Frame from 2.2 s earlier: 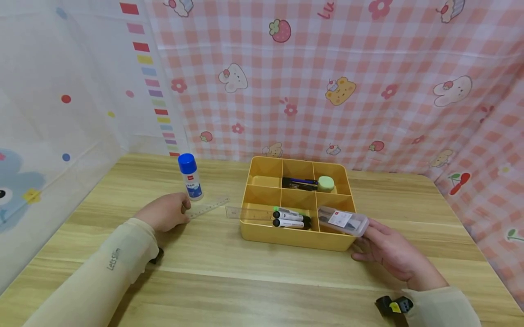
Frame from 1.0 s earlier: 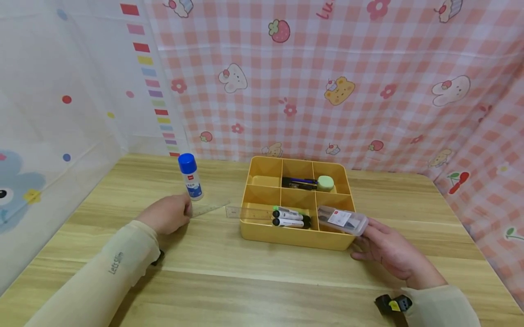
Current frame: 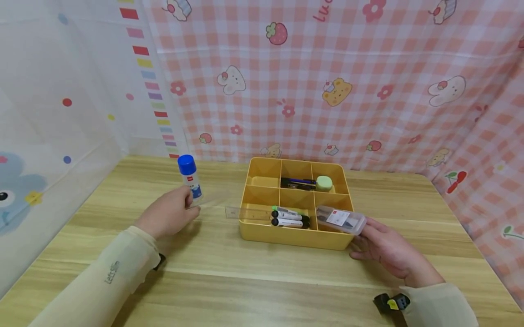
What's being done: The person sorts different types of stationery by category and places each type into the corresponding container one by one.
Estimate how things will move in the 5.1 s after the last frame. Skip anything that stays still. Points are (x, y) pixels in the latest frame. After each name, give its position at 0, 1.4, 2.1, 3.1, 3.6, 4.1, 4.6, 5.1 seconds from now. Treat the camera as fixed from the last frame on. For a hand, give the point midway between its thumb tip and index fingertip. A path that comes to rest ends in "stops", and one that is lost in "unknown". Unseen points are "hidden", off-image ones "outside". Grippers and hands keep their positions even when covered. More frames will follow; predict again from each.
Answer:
clear plastic ruler: (209, 203) (225, 193) (234, 201) (239, 209) (241, 210) (244, 210) (246, 211) (249, 211)
left hand: (197, 206) (219, 203) (223, 209) (227, 215) (229, 216) stops

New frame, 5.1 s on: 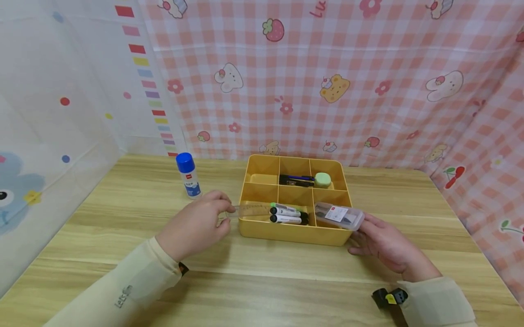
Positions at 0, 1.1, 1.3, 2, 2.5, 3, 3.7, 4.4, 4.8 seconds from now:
left hand: (232, 214) (236, 212) (237, 213) (241, 213) (244, 213) (247, 214) (251, 216) (245, 210) (238, 201)

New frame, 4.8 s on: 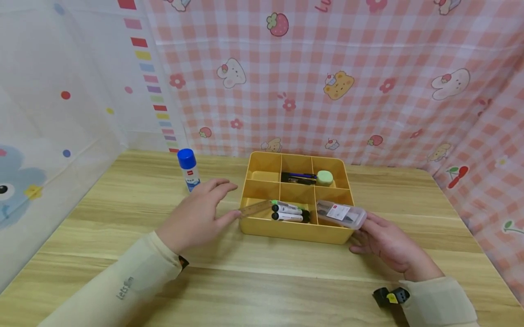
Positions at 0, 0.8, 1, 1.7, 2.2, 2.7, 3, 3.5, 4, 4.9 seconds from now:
left hand: (239, 198) (216, 179) (212, 176) (206, 171) (210, 174) (210, 173) (215, 176) (221, 180) (200, 165) (195, 152)

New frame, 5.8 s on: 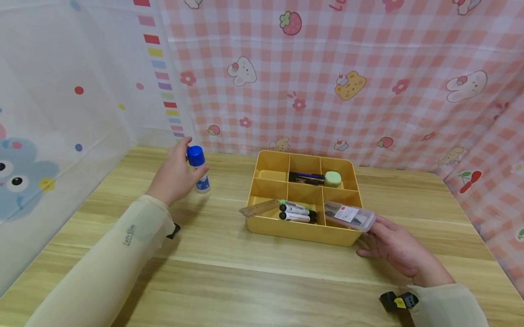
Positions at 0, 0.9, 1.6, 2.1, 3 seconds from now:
glue bottle with blue cap: (198, 169) (212, 156) (256, 148) (270, 155) (274, 164)
left hand: (202, 151) (214, 146) (253, 141) (268, 149) (274, 156)

